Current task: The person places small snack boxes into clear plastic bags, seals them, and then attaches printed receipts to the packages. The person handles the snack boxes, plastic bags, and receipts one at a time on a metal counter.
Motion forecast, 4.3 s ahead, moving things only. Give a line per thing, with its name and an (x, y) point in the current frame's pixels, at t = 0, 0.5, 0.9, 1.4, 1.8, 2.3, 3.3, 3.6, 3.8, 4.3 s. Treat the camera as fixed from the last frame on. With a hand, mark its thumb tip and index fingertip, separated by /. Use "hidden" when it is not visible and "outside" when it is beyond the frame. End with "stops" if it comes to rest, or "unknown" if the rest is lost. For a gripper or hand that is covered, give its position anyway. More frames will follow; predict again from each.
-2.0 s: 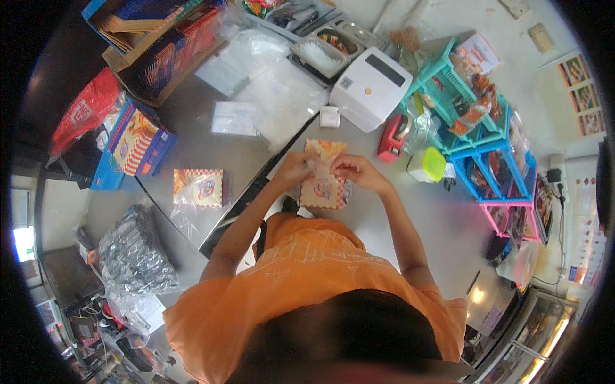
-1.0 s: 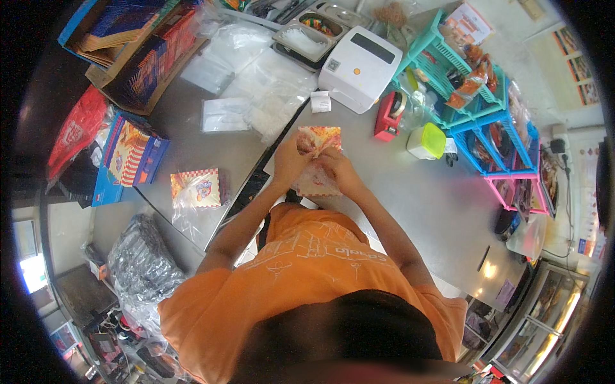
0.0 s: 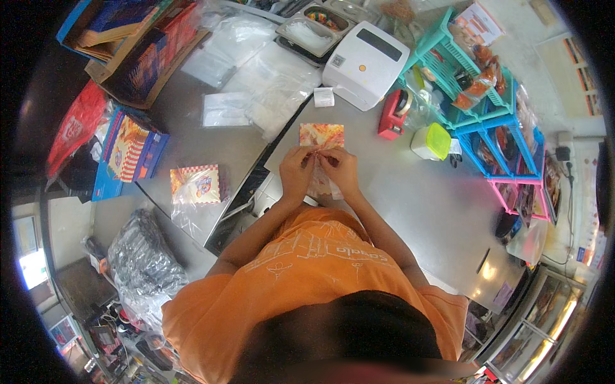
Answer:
large bagged snack box with checkered edges: (321, 160) (321, 161) (321, 160) (323, 159) (321, 160) (311, 156) (308, 168) (309, 170) (308, 168) (311, 180)
small white label paper: (324, 97) (324, 97) (324, 97) (320, 97) (348, 140) (454, 151) (431, 116) (434, 119) (447, 148) hidden
white barcode label strip: (455, 146) (455, 146) (455, 146) (455, 146) (455, 146) (455, 146) (432, 110) (430, 115) (457, 133) hidden
left hand: (313, 156)/(313, 147) (313, 156)/(314, 148) (310, 164)/(316, 151) (305, 173)/(313, 159) (304, 175)/(316, 155) (297, 170)/(303, 150) (297, 184)/(298, 164) (298, 183)/(301, 164) (296, 183)/(297, 161) (286, 200)/(287, 187)
right hand: (321, 157)/(321, 151) (320, 157)/(320, 151) (324, 150)/(325, 149) (327, 108)/(321, 95) (353, 148)/(355, 146) (455, 157)/(460, 152) (424, 120)/(425, 117) (429, 123)/(429, 119) (444, 151)/(446, 145) (371, 232)/(368, 234)

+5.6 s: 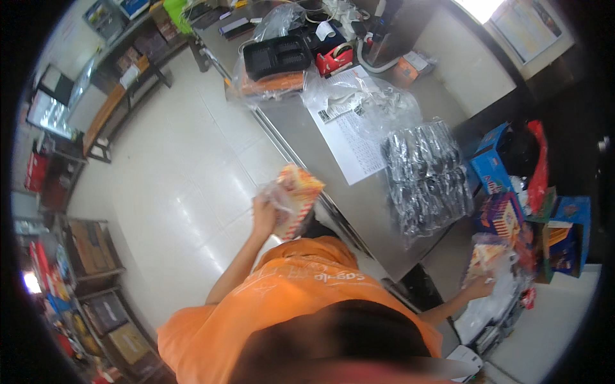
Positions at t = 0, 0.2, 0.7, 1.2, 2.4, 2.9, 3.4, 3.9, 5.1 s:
large bagged snack box with checkered edges: (296, 200) (327, 167) (326, 139) stops
small bagged snack box: (486, 259) (464, 233) (376, 183) (375, 177) stops
clear plastic bag of paper scraps: (382, 108) (382, 108) (377, 98) (393, 121) (385, 101) stops
long printed receipt: (325, 31) (325, 31) (325, 31) (325, 31) (320, 29) (292, 49) (294, 47) (293, 47) outside
left hand: (273, 199)/(279, 192) (307, 168)/(315, 160) (325, 105)/(318, 92) (306, 77)/(311, 75) (297, 45)/(311, 43) outside outside outside (281, 24)/(288, 24)
right hand: (491, 268)/(491, 272) (488, 244)/(482, 248) (396, 180)/(405, 175) (388, 111)/(408, 116) (327, 37)/(329, 40) (291, 63)/(292, 52) (290, 63)/(292, 50) (290, 63)/(292, 50) (313, 14)/(320, 4)

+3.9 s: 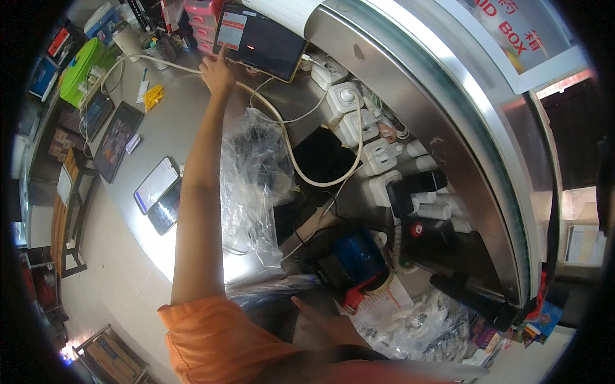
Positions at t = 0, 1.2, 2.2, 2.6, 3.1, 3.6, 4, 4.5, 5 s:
long printed receipt: (309, 331) outside (355, 382) (328, 355) (329, 344) (338, 345) (322, 344) (325, 336) (329, 340)
red tape dispenser: (367, 292) (367, 292) (367, 292) (364, 290) (369, 269) (377, 292) stops
left hand: (229, 63)/(225, 44) outside/(320, 379) (356, 372)/(365, 355) (330, 339)/(331, 317) (326, 328)/(330, 307) (333, 333)/(336, 307) (316, 328)/(314, 296) stops
right hand: (304, 330)/(297, 297) outside (347, 378)/(346, 370) (368, 289)/(396, 278) (365, 267)/(401, 254) (351, 337)/(354, 333) (372, 296)/(379, 288) (362, 299)/(363, 298) (377, 285)/(392, 280)

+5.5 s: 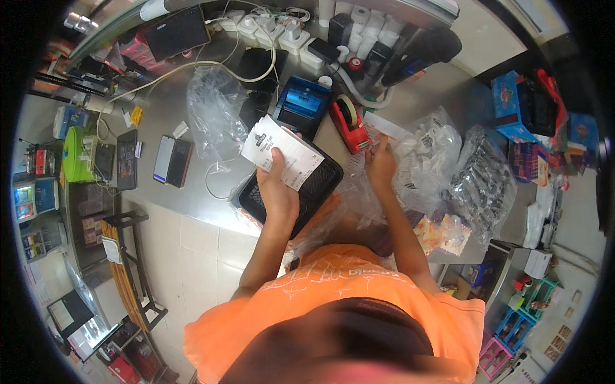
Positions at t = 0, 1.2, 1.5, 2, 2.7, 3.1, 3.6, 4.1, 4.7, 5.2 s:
long printed receipt: (282, 154) (400, 283) (397, 279) (399, 280) (368, 253) (375, 257) (399, 261) (399, 259) (396, 254) (403, 266)
left hand: (277, 148)/(276, 133) (401, 264)/(411, 245) (399, 266)/(408, 240) (400, 254)/(403, 229) (359, 225)/(358, 214) (363, 234)/(361, 224) (383, 242)/(381, 233) (378, 241)/(377, 236) (376, 234)/(376, 231) (379, 269)/(384, 269)
right hand: (370, 149)/(381, 139) (424, 247)/(450, 231) (418, 273)/(449, 237) (402, 295)/(407, 296) (372, 275)/(374, 273) (384, 274)/(384, 272) (410, 274)/(406, 268) (408, 274)/(407, 267) (408, 266)/(406, 261) (411, 272)/(410, 268)

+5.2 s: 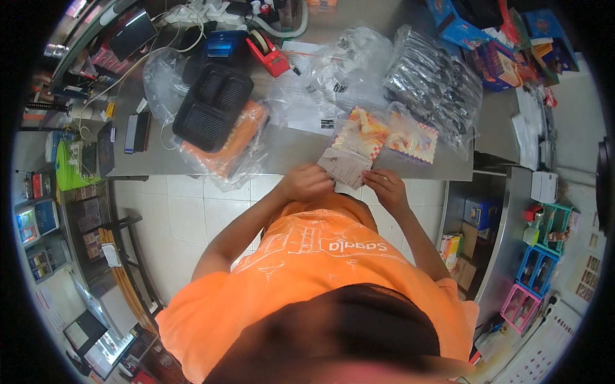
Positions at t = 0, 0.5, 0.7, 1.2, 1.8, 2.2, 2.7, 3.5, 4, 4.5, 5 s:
short printed receipt: hidden hidden hidden hidden hidden hidden (98, 20) (112, 23) (130, 107) hidden hidden
left hand: (327, 184)/(330, 179) (339, 168)/(343, 150) (338, 172)/(346, 155) (365, 189)/(379, 168) (362, 188)/(376, 173) (346, 205)/(349, 203) (167, 61)/(172, 56) (107, 25)/(105, 27) (127, 94)/(128, 89) (333, 189)/(347, 180) (348, 183)/(361, 157)
right hand: (373, 187)/(367, 179) (374, 184)/(369, 176) (377, 183)/(371, 177) (381, 178)/(378, 175) (372, 184)/(364, 176) (391, 187)/(380, 171) (363, 118)/(351, 113) (291, 73)/(291, 77) (298, 70)/(296, 72) (383, 160)/(377, 161) (369, 164)/(369, 164)

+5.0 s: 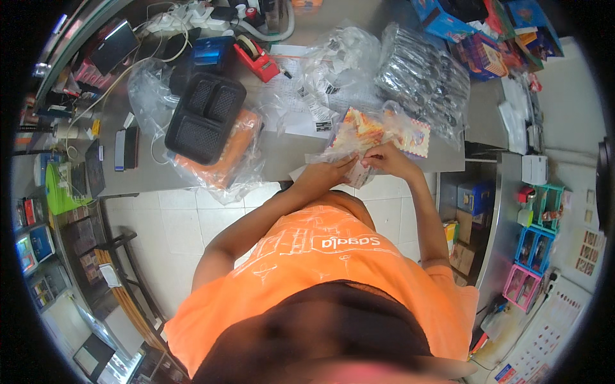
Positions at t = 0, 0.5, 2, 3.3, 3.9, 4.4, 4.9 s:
short printed receipt: hidden hidden (282, 148) (265, 60) (210, 48) (193, 57) (188, 66)
left hand: (347, 184)/(359, 157) (346, 183)/(358, 159) (280, 112)/(260, 94) (289, 98)/(268, 78) (230, 69)/(233, 63) (210, 76)/(210, 71) (205, 83)/(205, 76)
right hand: (366, 164)/(366, 163) (365, 169)/(369, 177) (304, 146)/(298, 147) (296, 76)/(316, 53) (265, 90)/(271, 83) (266, 68)/(273, 68) (281, 84)/(283, 83)

